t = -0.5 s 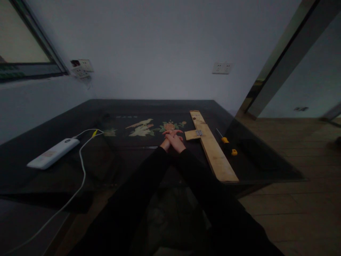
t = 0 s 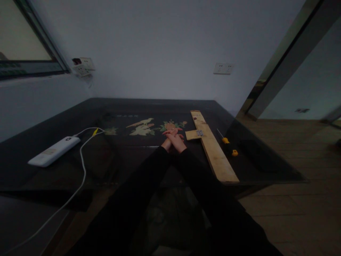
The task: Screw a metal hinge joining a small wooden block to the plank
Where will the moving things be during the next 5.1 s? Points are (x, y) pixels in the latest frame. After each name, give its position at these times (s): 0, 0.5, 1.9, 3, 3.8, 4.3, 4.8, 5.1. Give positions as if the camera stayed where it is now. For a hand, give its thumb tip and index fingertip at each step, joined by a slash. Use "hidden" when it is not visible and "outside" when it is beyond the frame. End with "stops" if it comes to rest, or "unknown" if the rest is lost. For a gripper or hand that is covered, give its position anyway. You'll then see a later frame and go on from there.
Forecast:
right hand: (167, 135)/(162, 134) (164, 137)/(163, 130) (258, 163)/(271, 156) (261, 163)/(272, 158) unknown

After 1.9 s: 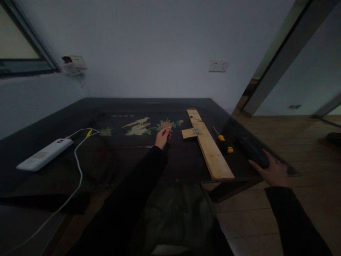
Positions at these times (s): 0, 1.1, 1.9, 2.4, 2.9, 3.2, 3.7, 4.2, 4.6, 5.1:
long wooden plank: (205, 137) (205, 137) (205, 137) (205, 137) (205, 137) (205, 137) (205, 137) (204, 138) (202, 138) (193, 139)
small wooden block: (189, 133) (189, 133) (189, 133) (189, 133) (189, 133) (189, 133) (189, 133) (189, 133) (186, 133) (178, 136)
metal hinge: (196, 131) (196, 131) (196, 131) (196, 131) (196, 131) (196, 131) (196, 131) (196, 131) (193, 131) (184, 134)

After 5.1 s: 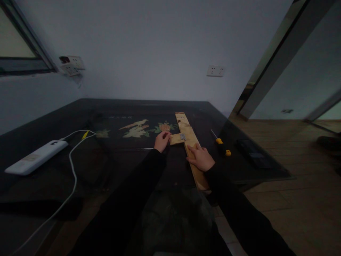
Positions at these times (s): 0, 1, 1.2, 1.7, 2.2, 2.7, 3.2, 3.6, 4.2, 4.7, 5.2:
long wooden plank: (191, 142) (175, 151) (176, 150) (178, 150) (178, 155) (176, 158) (176, 158) (176, 158) (176, 154) stops
small wooden block: (176, 139) (158, 146) (159, 146) (163, 146) (162, 149) (161, 151) (160, 152) (161, 151) (162, 148) stops
metal hinge: (183, 137) (168, 145) (168, 145) (168, 144) (168, 148) (167, 150) (167, 151) (166, 150) (167, 146) stops
left hand: (170, 134)/(171, 135) (167, 135)/(170, 134) (168, 135)/(171, 134) (164, 141)/(167, 139) (164, 144)/(167, 141) (165, 150)/(167, 142) (165, 159)/(166, 144) (166, 158)/(167, 146) (167, 153)/(167, 141) stops
right hand: (187, 158)/(188, 146) (165, 174)/(171, 157) (171, 181)/(174, 162) (169, 163)/(166, 156) (170, 167)/(166, 160) (180, 154)/(176, 150) (166, 147)/(166, 145) (169, 156)/(168, 144) (170, 152)/(169, 140) (169, 150)/(164, 141) (169, 150)/(165, 142)

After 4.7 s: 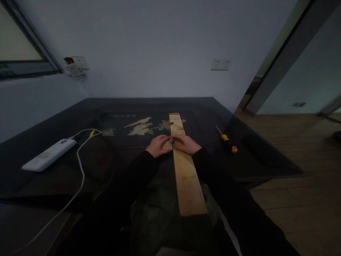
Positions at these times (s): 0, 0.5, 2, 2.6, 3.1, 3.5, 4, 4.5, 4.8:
right hand: (174, 147)/(169, 138) (174, 147)/(170, 139) (174, 147)/(169, 140) (174, 146)/(170, 141) (174, 147)/(170, 141) (174, 146)/(171, 141) (174, 145)/(173, 140) (173, 144)/(174, 139) (173, 142)/(176, 138)

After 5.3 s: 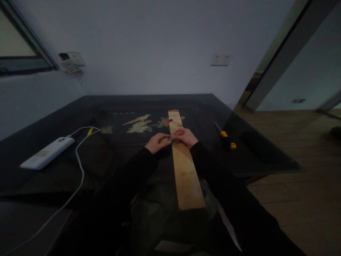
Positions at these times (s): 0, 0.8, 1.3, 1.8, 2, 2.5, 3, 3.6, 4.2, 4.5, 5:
left hand: (170, 142)/(170, 138) (170, 145)/(170, 139) (169, 147)/(169, 138) (168, 147)/(168, 137) (168, 145)/(168, 137) (169, 147)/(169, 137) (169, 146)/(169, 136) (169, 145)/(169, 132) stops
right hand: (171, 138)/(175, 134) (170, 140)/(173, 137) (170, 142)/(171, 138) (169, 141)/(173, 137) (169, 140)/(173, 137) (170, 140)/(172, 137) (168, 138)/(171, 134) (166, 137)/(170, 132) stops

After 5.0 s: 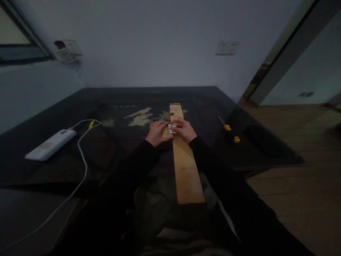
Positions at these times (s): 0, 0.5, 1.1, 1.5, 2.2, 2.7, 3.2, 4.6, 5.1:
small wooden block: (166, 132) (166, 132) (167, 131) (151, 125) (115, 126) (117, 121) stops
metal hinge: (172, 129) (172, 129) (173, 128) (177, 125) (181, 130) (182, 131) (181, 134) (181, 137) (181, 137)
left hand: (172, 137)/(171, 124) (172, 138)/(172, 124) (172, 137)/(171, 124) (156, 129)/(151, 119) (122, 126)/(120, 123) (161, 120)/(161, 123) (182, 133)/(178, 129) (183, 133)/(178, 132) (182, 135)/(178, 133)
right hand: (170, 129)/(171, 124) (170, 129)/(171, 124) (170, 127)/(173, 122) (175, 124)/(177, 120) (179, 128)/(178, 123) (181, 129)/(180, 125) (181, 132)/(180, 128) (181, 134)/(181, 129) (179, 135)/(181, 131)

